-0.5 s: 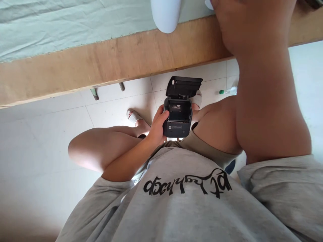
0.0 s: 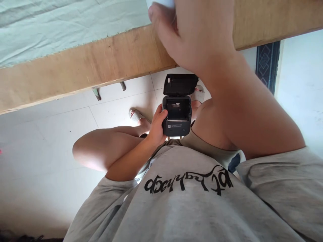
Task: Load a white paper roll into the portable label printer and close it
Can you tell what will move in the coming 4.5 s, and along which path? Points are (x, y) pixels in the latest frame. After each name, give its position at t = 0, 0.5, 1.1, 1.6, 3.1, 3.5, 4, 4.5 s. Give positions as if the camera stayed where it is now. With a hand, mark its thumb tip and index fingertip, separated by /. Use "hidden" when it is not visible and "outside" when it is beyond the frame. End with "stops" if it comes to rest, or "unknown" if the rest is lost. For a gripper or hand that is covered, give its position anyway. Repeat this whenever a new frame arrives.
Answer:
white paper roll: (174, 27) (188, 48) (193, 102) (190, 108) (183, 108) (177, 111) (183, 112) (184, 120)
left hand: (169, 107)/(175, 104) (166, 107)/(171, 105) (171, 105)/(173, 106) (171, 105)/(173, 106) (170, 106)/(173, 106) (176, 110)/(174, 108) (184, 118)/(176, 104) (185, 119)/(176, 104)

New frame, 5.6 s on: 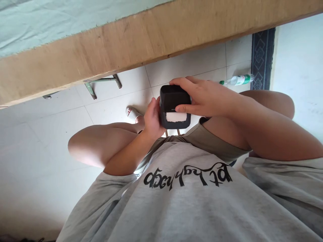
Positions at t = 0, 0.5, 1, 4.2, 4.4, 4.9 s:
white paper roll: hidden hidden hidden (175, 101) (178, 95) (172, 100)
right hand: (177, 107)/(172, 83) (183, 111)/(172, 85) (186, 95)/(177, 85) (173, 106)/(167, 89) (178, 101)/(179, 88) (175, 101)/(176, 103)

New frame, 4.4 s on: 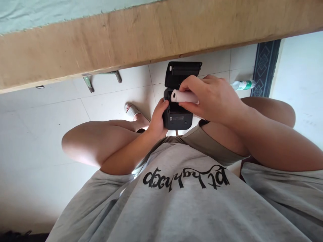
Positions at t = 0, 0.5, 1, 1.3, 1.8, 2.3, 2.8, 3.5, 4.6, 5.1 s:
white paper roll: (184, 97) (177, 102) (180, 95) (183, 98) (180, 100) (181, 103) (179, 105) (184, 108) (177, 120) (179, 118)
left hand: (168, 98)/(172, 102) (169, 98)/(173, 101) (179, 108)/(174, 100) (181, 109)/(176, 100) (180, 110)/(176, 101) (169, 99)/(173, 101) (181, 108)/(175, 101) (184, 116)/(176, 97) (163, 98)/(172, 100) (164, 94)/(171, 101)
right hand: (183, 103)/(184, 90) (180, 103)/(180, 105) (182, 102)/(182, 101) (186, 103)/(184, 93) (186, 101)/(184, 93) (184, 107)/(175, 94) (180, 113)/(178, 101) (211, 76)/(209, 62) (177, 111)/(177, 84) (186, 113)/(177, 87)

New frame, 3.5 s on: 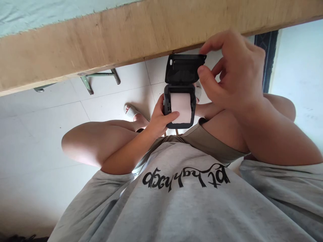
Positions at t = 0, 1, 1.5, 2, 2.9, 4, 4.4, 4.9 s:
black portable label printer: (180, 104) (173, 106) (176, 105) (179, 108) (178, 107) (179, 105) stops
white paper roll: (181, 105) (175, 118) (177, 116) (182, 104) (179, 105) (224, 11) outside outside
left hand: (181, 112)/(173, 95) (160, 95)/(169, 97) (161, 91)/(168, 99) (171, 95)/(174, 101) (172, 95)/(173, 100) (171, 96)/(175, 98) (172, 94)/(177, 96) (169, 97)/(172, 99)
right hand: (205, 71)/(203, 57) (174, 108)/(174, 82) (183, 110)/(174, 84) (192, 90)/(178, 95) (183, 103)/(180, 94) (212, 19)/outside unknown

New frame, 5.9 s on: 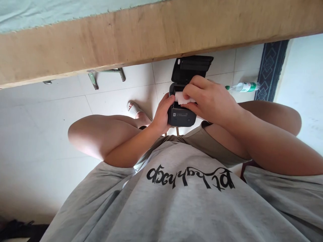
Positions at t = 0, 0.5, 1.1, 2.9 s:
white paper roll: (184, 97) (183, 99) (185, 105) (186, 104)
left hand: (174, 93)/(177, 99) (185, 104)/(179, 93) (183, 108)/(180, 93) (176, 94)/(178, 96)
right hand: (185, 102)/(188, 98) (181, 115)/(188, 113) (212, 75)/(212, 73) (203, 85)/(190, 85)

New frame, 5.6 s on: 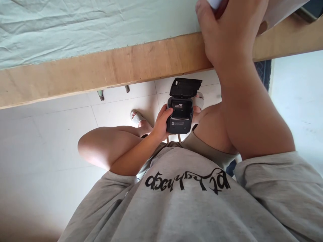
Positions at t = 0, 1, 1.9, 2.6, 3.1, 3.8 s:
black portable label printer: (180, 113) (180, 114) (180, 112) (181, 112) (185, 113) (185, 119)
white paper roll: hidden (203, 36) (193, 105) (181, 108) (186, 115) (182, 127)
left hand: (174, 106)/(176, 108) (173, 107)/(175, 108) (172, 105)/(174, 107) (172, 103)/(175, 107) (183, 120)/(180, 107) (184, 118)/(183, 110)

